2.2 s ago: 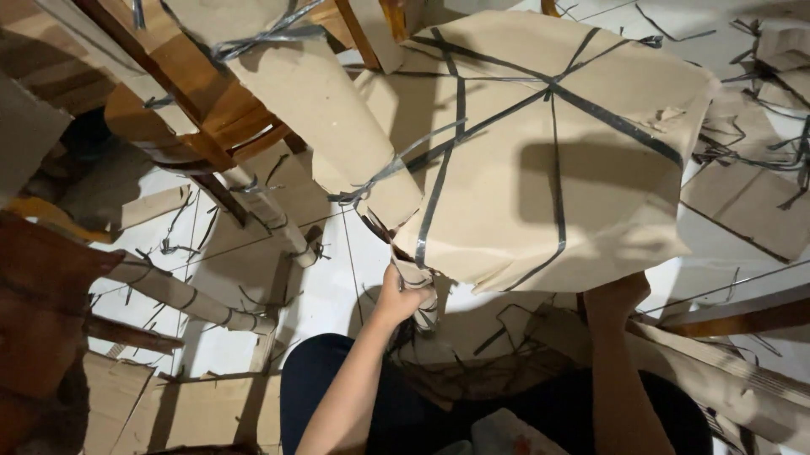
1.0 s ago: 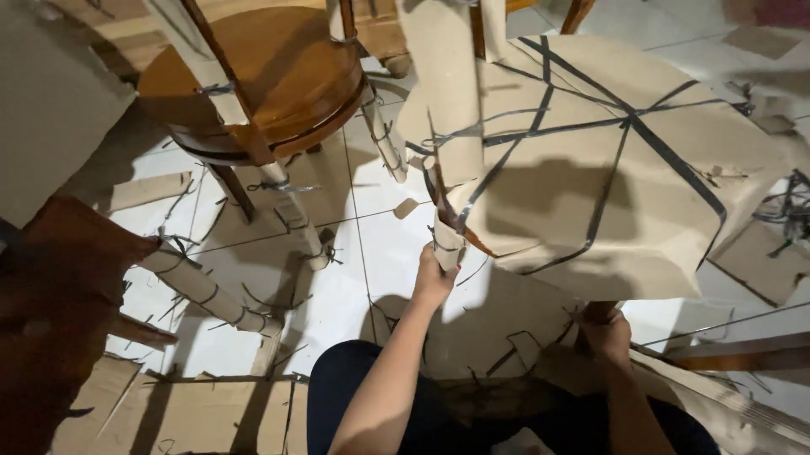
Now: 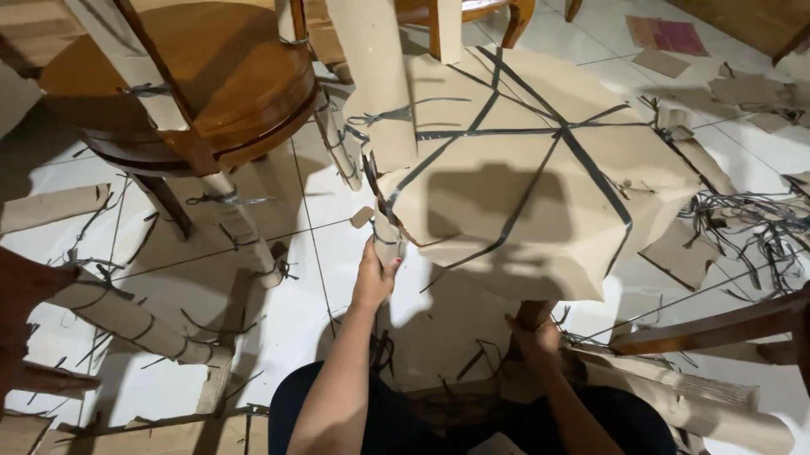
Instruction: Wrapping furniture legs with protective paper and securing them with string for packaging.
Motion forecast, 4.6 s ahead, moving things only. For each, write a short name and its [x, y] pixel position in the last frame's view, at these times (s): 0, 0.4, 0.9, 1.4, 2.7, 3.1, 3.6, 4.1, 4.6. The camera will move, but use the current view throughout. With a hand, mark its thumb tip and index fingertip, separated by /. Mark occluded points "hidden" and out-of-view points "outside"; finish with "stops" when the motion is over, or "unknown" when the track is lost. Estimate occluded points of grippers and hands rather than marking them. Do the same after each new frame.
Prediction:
wooden chair with paper-wrapped seat: [521, 171] [523, 168] [521, 159] [520, 160] [530, 156] [529, 155] [531, 157] [505, 236] [505, 236]
left hand: [399, 257]/[377, 231] [393, 252]/[373, 226] [393, 241]/[373, 215] [390, 246]/[368, 223] [406, 278]/[380, 236] [405, 276]/[378, 231] [424, 302]/[406, 265] [461, 358]/[467, 340] [474, 363]/[470, 352]
right hand: [507, 319]/[530, 313] [496, 311]/[533, 311] [491, 311]/[516, 313] [491, 318]/[520, 307] [498, 325]/[520, 311] [496, 322]/[516, 305] [495, 322]/[511, 322] [479, 369]/[482, 365] [497, 357]/[497, 359]

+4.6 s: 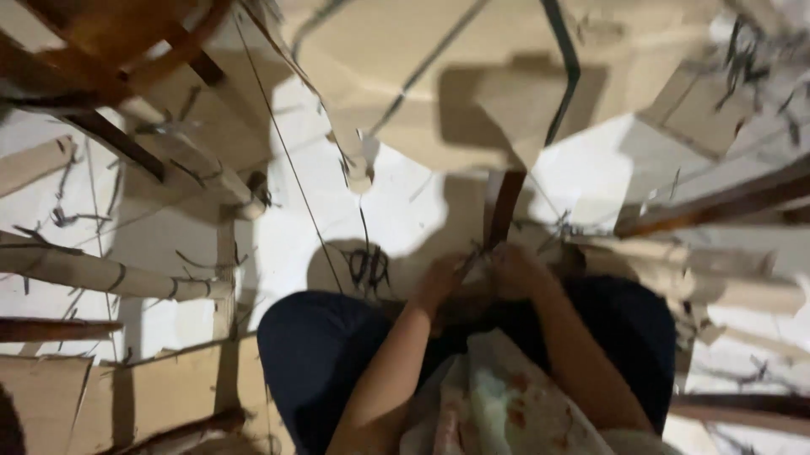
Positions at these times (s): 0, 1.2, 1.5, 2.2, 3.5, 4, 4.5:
corrugated brown paper strip: hidden [534, 284] [526, 284] [530, 275] [527, 277] [547, 269] [547, 269]
left hand: [470, 265]/[468, 255] [465, 280]/[463, 275] [475, 277]/[476, 271] [483, 282]/[487, 278] [466, 281]/[463, 272] [504, 242]/[483, 223] [493, 233]/[492, 233]
right hand: [491, 257]/[493, 259] [478, 277]/[481, 284] [521, 266]/[520, 264] [516, 236]/[512, 237] [508, 235]/[512, 242] [521, 223]/[522, 239] [525, 232]/[527, 233]

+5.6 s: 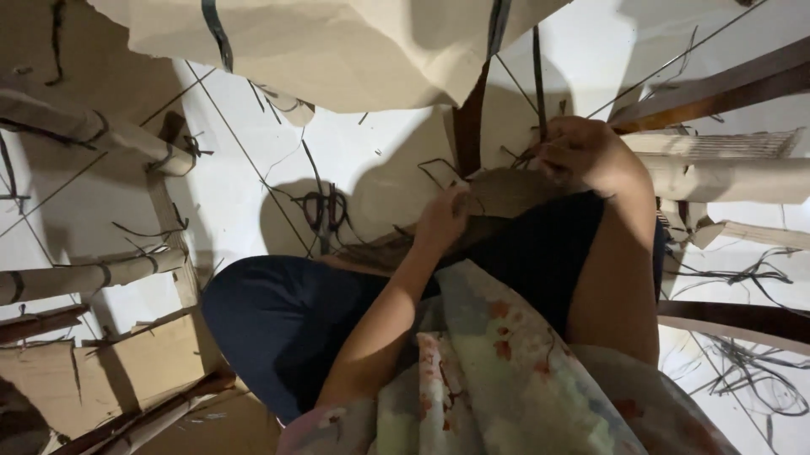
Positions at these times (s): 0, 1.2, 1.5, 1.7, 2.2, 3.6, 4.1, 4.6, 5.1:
corrugated brown paper strip: [538, 190] [497, 204] [419, 226] [403, 224] [405, 209] [435, 155] [477, 136] [516, 125] [510, 170]
black plastic string: [539, 95] [529, 115] hidden hidden hidden [622, 45] [693, 125] [576, 251] [570, 222]
left hand: [466, 201]/[466, 189] [360, 172]/[366, 167] [254, 194]/[261, 191] [233, 193]/[240, 191] [248, 177]/[255, 175] [300, 188]/[302, 179] [367, 180]/[365, 154] [433, 205]/[431, 198] [387, 213]/[392, 218]
right hand: [534, 150]/[538, 149] [524, 143]/[522, 137] [505, 167]/[507, 158] [486, 191]/[490, 167] [469, 211]/[473, 174] [555, 170]/[553, 141] [533, 146]/[539, 126] [548, 142]/[566, 132] [579, 147]/[580, 143]

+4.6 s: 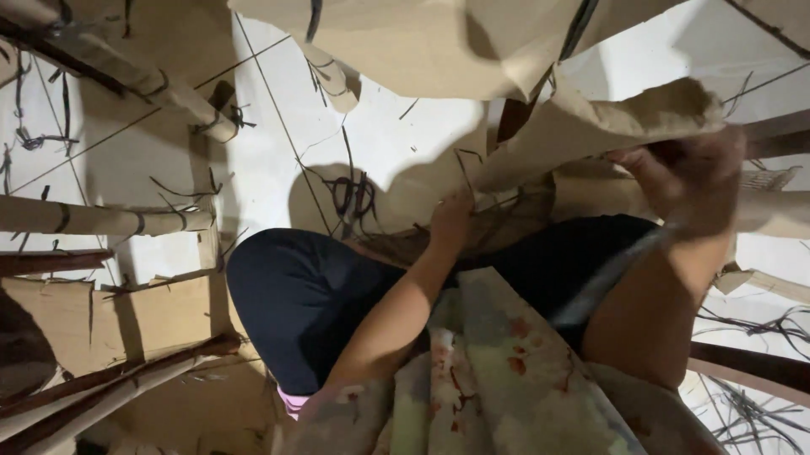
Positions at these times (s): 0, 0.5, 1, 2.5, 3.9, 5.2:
corrugated brown paper strip: [570, 136] [555, 177] [538, 118] [524, 125] [524, 112] [524, 112]
black plastic string: [620, 263] [607, 242] [554, 150] [518, 192] [468, 140] [459, 175]
left hand: [464, 208]/[464, 201] [420, 207]/[423, 214] [508, 140]/[494, 107] [439, 220]/[413, 195] [450, 169]/[460, 153] [466, 169]/[470, 169]
right hand: [611, 150]/[631, 143] [629, 168]/[633, 163] [562, 101]/[567, 107] [552, 96]/[575, 106] [534, 185]/[528, 175] [492, 217]/[482, 220]

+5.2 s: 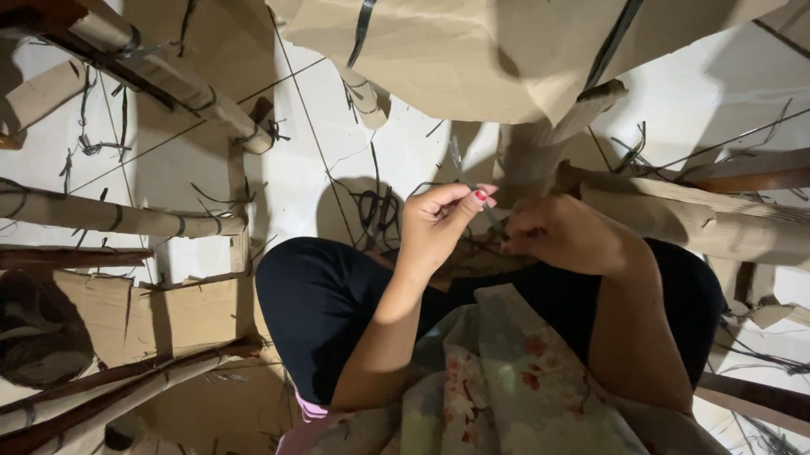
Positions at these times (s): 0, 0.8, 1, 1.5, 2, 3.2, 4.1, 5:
black plastic string: [478, 196] [501, 198] [505, 191] [485, 202] [483, 212] [479, 206] [496, 226] [486, 236]
black plastic string: [428, 186] [428, 186] [428, 186] [428, 186] [428, 186] [428, 186] [439, 186] [454, 172]
left hand: [485, 191]/[489, 191] [443, 177]/[462, 183] [444, 178]/[461, 185] [471, 216]/[449, 210] [479, 204]/[484, 213] [482, 210]/[477, 207] [437, 196]/[422, 176] [444, 188]/[430, 190]
right hand: [510, 238]/[500, 240] [564, 205]/[558, 200] [578, 183]/[579, 173] [503, 197]/[507, 194] [482, 223]/[480, 230] [485, 197]/[483, 197] [517, 206]/[503, 201] [500, 229]/[496, 229]

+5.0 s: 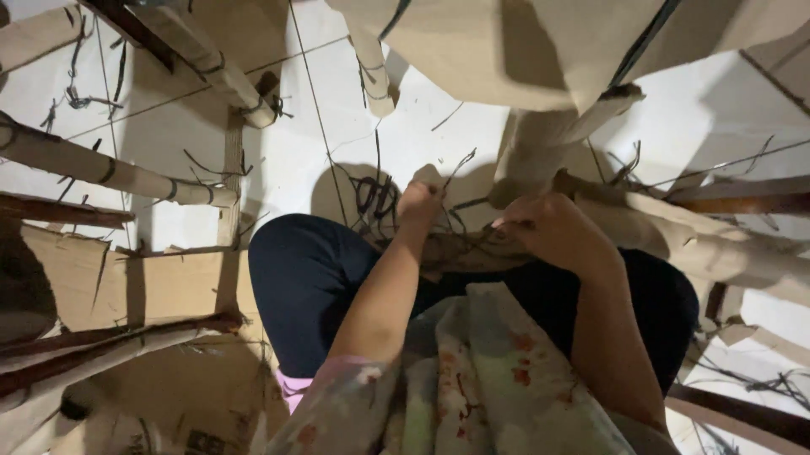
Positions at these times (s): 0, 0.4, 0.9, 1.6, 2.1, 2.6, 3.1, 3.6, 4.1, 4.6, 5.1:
black plastic string: [457, 169] [459, 168] [478, 184] [480, 163] [543, 184] [595, 156] [634, 82] [582, 100] [611, 115] [586, 133] [586, 128]
left hand: [443, 186]/[429, 186] [453, 179]/[456, 176] [461, 195]/[465, 192] [430, 169]/[442, 158] [512, 186]/[519, 177] [497, 170]/[504, 165] [474, 139]/[478, 127] [472, 106]/[476, 103] [473, 152]/[473, 158] [557, 153]/[568, 151] [575, 134]/[576, 134]
right hand: [502, 225]/[497, 225] [496, 211]/[481, 205] [499, 182]/[494, 175] [516, 234]/[509, 197] [571, 193]/[564, 181] [666, 162]/[658, 158] [650, 94]/[639, 101] [583, 117]/[575, 104] [627, 133]/[614, 130] [588, 153]/[583, 123] [556, 170]/[557, 170]

